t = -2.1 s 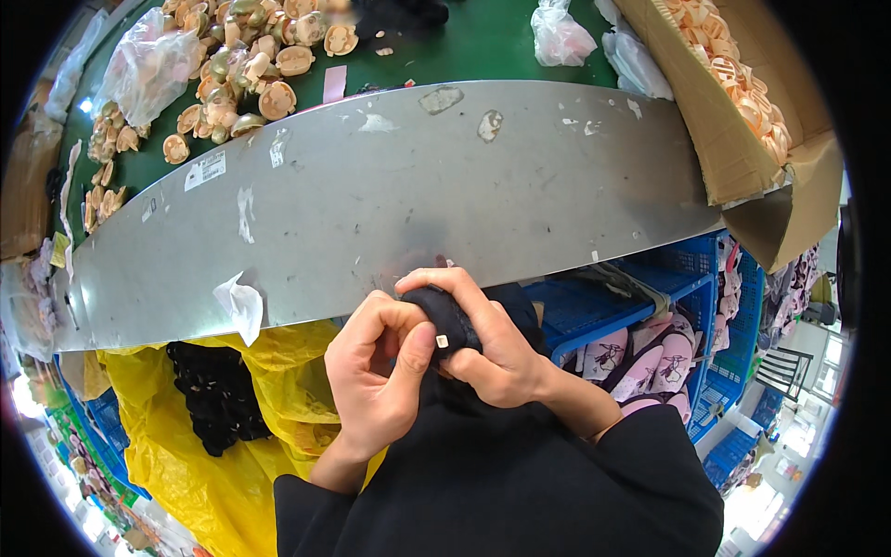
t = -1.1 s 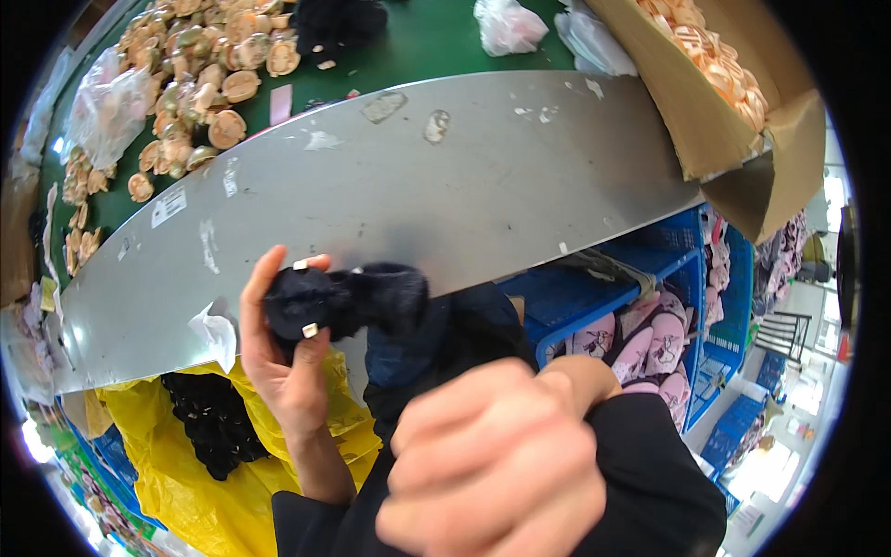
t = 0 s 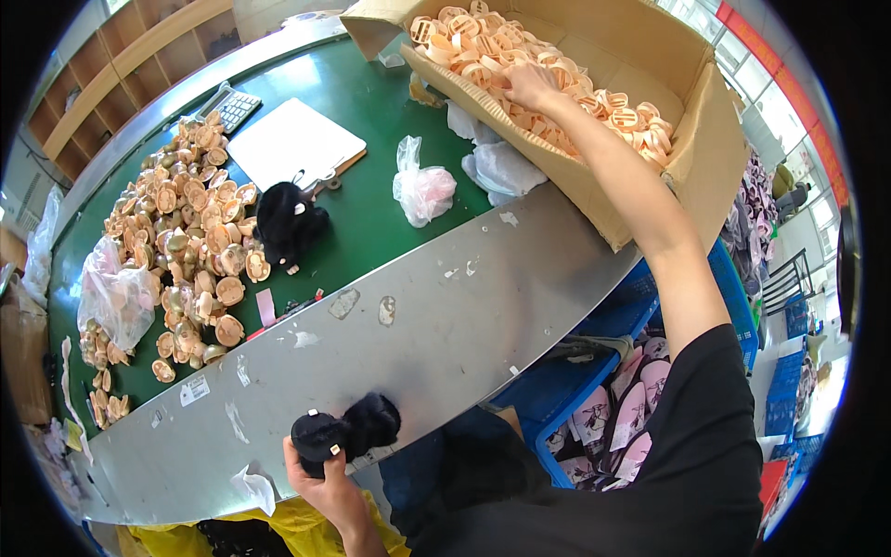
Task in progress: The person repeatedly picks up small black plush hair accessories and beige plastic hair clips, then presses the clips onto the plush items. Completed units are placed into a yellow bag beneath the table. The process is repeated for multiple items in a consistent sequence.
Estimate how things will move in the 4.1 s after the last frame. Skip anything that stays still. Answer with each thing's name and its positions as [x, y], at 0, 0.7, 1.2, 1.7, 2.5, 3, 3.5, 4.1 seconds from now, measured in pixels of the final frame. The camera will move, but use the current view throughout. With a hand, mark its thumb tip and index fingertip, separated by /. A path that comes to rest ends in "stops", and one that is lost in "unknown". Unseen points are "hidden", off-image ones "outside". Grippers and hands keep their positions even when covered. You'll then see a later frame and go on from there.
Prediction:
black horned plush toy: [341, 432] [362, 445] [356, 464] [364, 493] [317, 464] [324, 459] [315, 443] [327, 422]
beige slotted plastic clip: hidden [365, 421] [369, 445] [373, 491] [339, 462] [338, 458] [338, 453] hidden
left hand: [336, 444]/[317, 432] [381, 447]/[363, 431] [396, 453]/[364, 438] [388, 472]/[350, 470] [334, 476]/[328, 482] [351, 462]/[336, 470] [337, 449]/[319, 453] [344, 431]/[332, 432]
right hand: [506, 91]/[506, 84] [351, 367]/[375, 399] [351, 388]/[368, 397] [334, 459]/[367, 468] [308, 465]/[338, 450] [324, 449]/[322, 447] [315, 419]/[308, 420] [317, 374]/[332, 395]

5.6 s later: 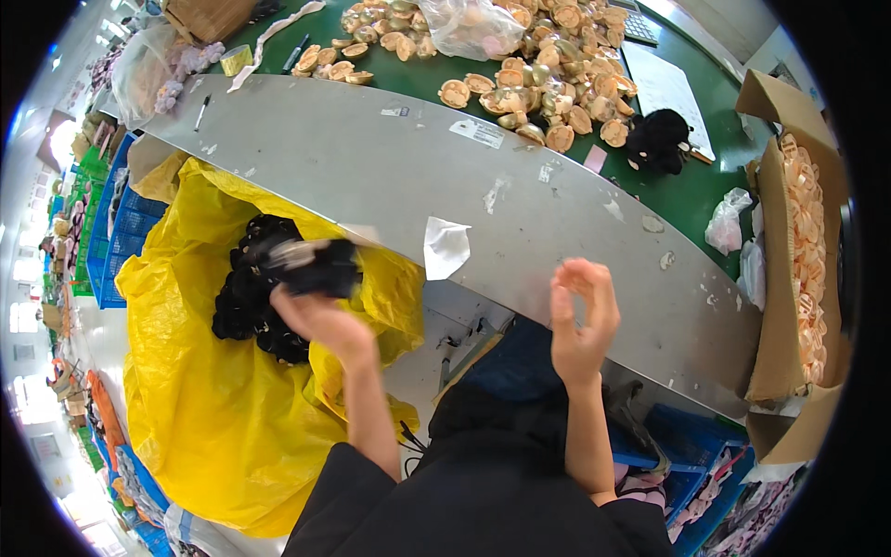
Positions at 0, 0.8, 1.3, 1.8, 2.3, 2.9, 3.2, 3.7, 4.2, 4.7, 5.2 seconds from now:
black horned plush toy: [654, 141] [654, 141] [661, 143] [632, 280] [596, 313] [599, 308] [620, 294] [569, 314] [533, 274] [542, 301] [572, 307]
gold and beige domed shell: [614, 132] [614, 132] [614, 132] [614, 132] [614, 132] [614, 132] [614, 132] [614, 132] [619, 145] [608, 313] [619, 326]
left hand: [313, 279]/[311, 275] [584, 209]/[578, 206] [652, 148]/[653, 127] [619, 271]/[626, 240] [600, 295]/[591, 269] [575, 283]/[578, 268] [596, 317]/[591, 270] [579, 307]/[569, 264] [516, 254]/[504, 211] [527, 258]/[540, 238] [584, 314]/[575, 285]
right hand: [556, 285]/[565, 265] [661, 450]/[646, 502] [688, 349]/[691, 332] [660, 282]/[657, 283] [613, 291]/[607, 296] [628, 305]/[614, 318] [637, 294]/[624, 309] [643, 241]/[635, 242] [627, 137]/[630, 141] [601, 309]/[605, 281] [616, 314]/[615, 298]

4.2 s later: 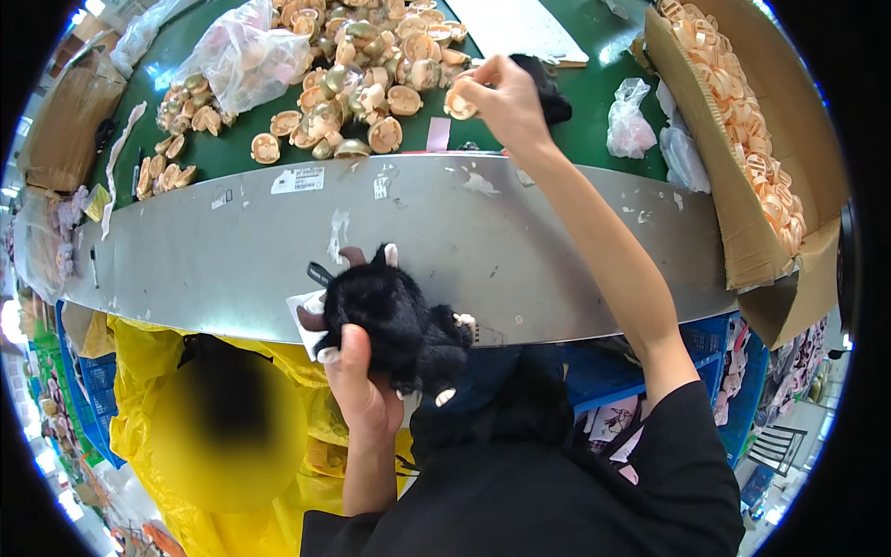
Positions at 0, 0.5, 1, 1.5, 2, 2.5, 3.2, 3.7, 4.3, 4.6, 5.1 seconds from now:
black horned plush toy: [393, 324] [431, 337] [472, 337] [481, 354] [486, 363] [502, 351] [463, 332] [485, 362] [475, 335] [501, 335] [502, 342]
gold and beige domed shell: [461, 102] [504, 324] [531, 330] [555, 339] [554, 353] [524, 333] [494, 341] [526, 327] [564, 310] [592, 350] [567, 341]
left hand: [357, 320]/[342, 265] [378, 311]/[397, 267] [461, 350]/[452, 306] [389, 327]/[454, 316] [389, 327]/[435, 303] [461, 345]/[444, 296] [459, 343]/[448, 318] [431, 352]/[452, 320] [420, 317]/[426, 279] [480, 331]/[460, 293] [459, 336]/[465, 312]
right hand: [462, 91]/[471, 92] [479, 336]/[475, 299] [501, 333]/[496, 310] [525, 345]/[510, 328] [517, 361]/[514, 336] [492, 325]/[510, 302] [458, 364]/[475, 306] [495, 350]/[491, 319] [565, 311]/[519, 290] [577, 354]/[541, 319] [560, 345]/[514, 302]

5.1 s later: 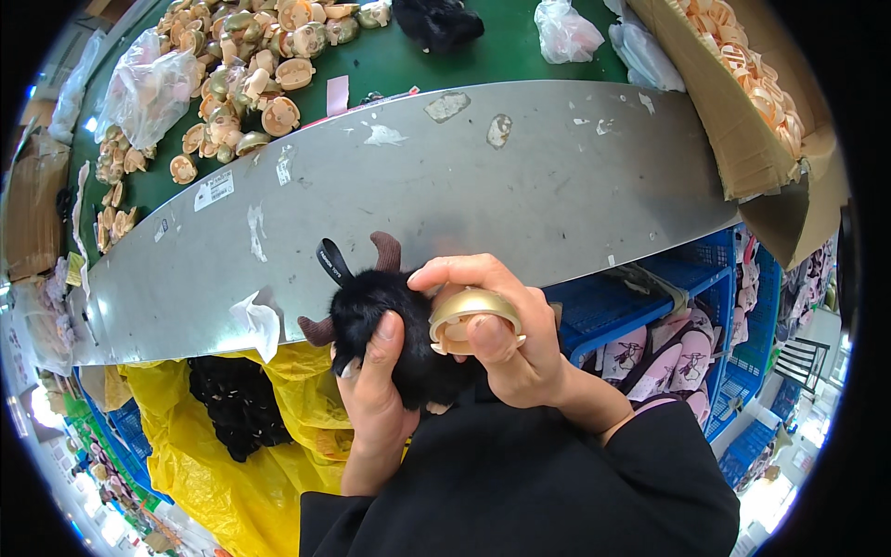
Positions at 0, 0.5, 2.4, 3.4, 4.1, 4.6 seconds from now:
black horned plush toy: [393, 331] [393, 339] [413, 348] [420, 314] [383, 316] [382, 350]
gold and beige domed shell: [475, 322] [468, 311] [459, 296] [464, 300] [424, 303] [412, 364]
left hand: [372, 321]/[386, 288] [368, 326]/[392, 294] [394, 356]/[404, 297] [422, 311]/[414, 285] [395, 331]/[380, 302] [377, 368]/[371, 337]
right hand: [471, 325]/[422, 271] [457, 314]/[424, 287] [429, 325]/[427, 281] [440, 322]/[454, 260] [420, 302]/[408, 234] [436, 390]/[397, 305]

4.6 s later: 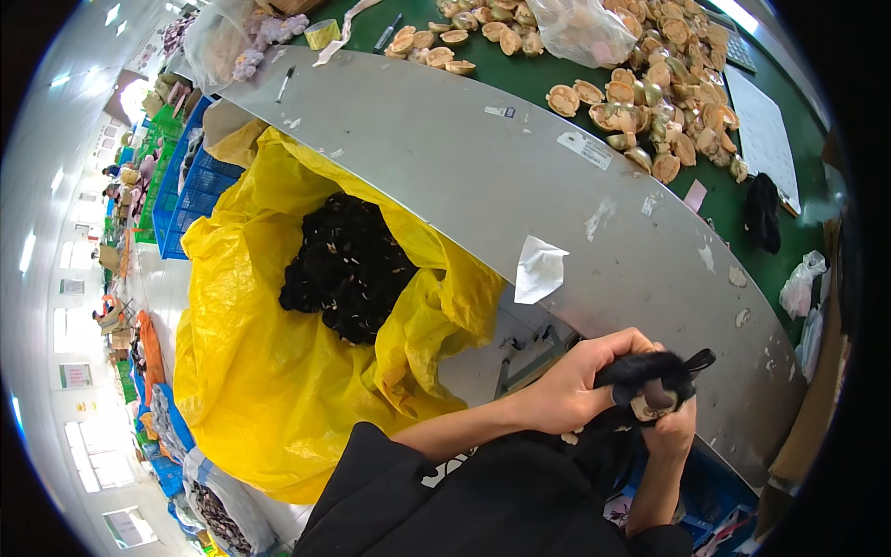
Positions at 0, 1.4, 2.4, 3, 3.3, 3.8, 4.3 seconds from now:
black horned plush toy: [640, 382] [667, 368] [652, 341] [664, 380] [659, 396] [672, 392] [677, 341]
beige slotted plastic clip: hidden hidden hidden [715, 411] [700, 417] [705, 403] [685, 367]
left hand: [647, 392]/[654, 370] [657, 382]/[680, 333] [650, 345]/[647, 318] [679, 399]/[684, 371] [673, 421]/[689, 385] [668, 392]/[674, 370] [666, 342]/[666, 334]
right hand: [657, 431]/[646, 360] [818, 367]/[828, 353] unknown

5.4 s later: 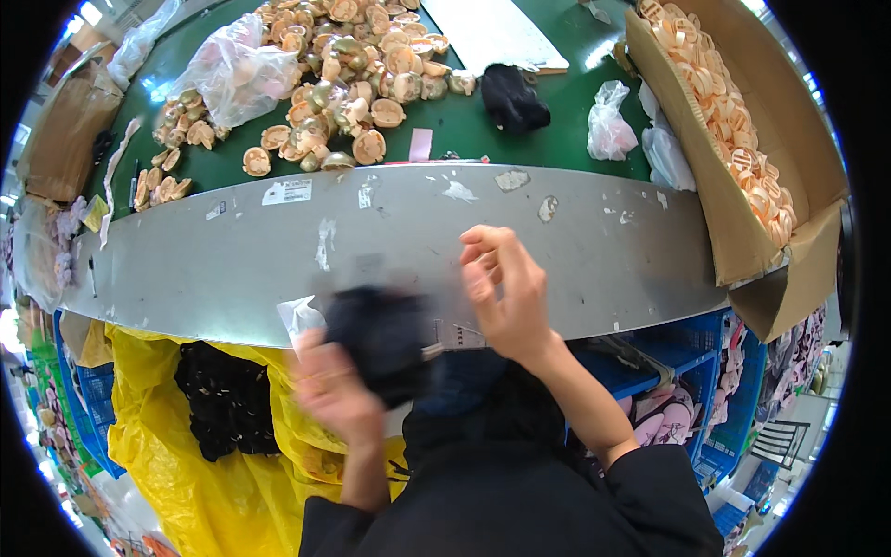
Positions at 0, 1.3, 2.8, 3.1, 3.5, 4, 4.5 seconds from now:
black horned plush toy: [514, 99] [514, 99] [468, 157] [474, 273] [459, 336] [459, 341] [484, 363]
gold and beige domed shell: hidden [537, 82] [517, 164] [503, 329] [512, 313] [527, 334] [539, 330]
left hand: [331, 355]/[330, 352] [435, 323]/[430, 313] [463, 338]/[442, 253] [470, 339]/[463, 268] [414, 314]/[417, 280] [482, 361]/[441, 302] [462, 387]/[463, 331]
right hand: [474, 257]/[470, 241] [536, 91]/[509, 69] [486, 169]/[492, 154] [470, 320]/[484, 301] [481, 314]/[482, 307] [484, 334]/[491, 337] [497, 343]/[502, 343]

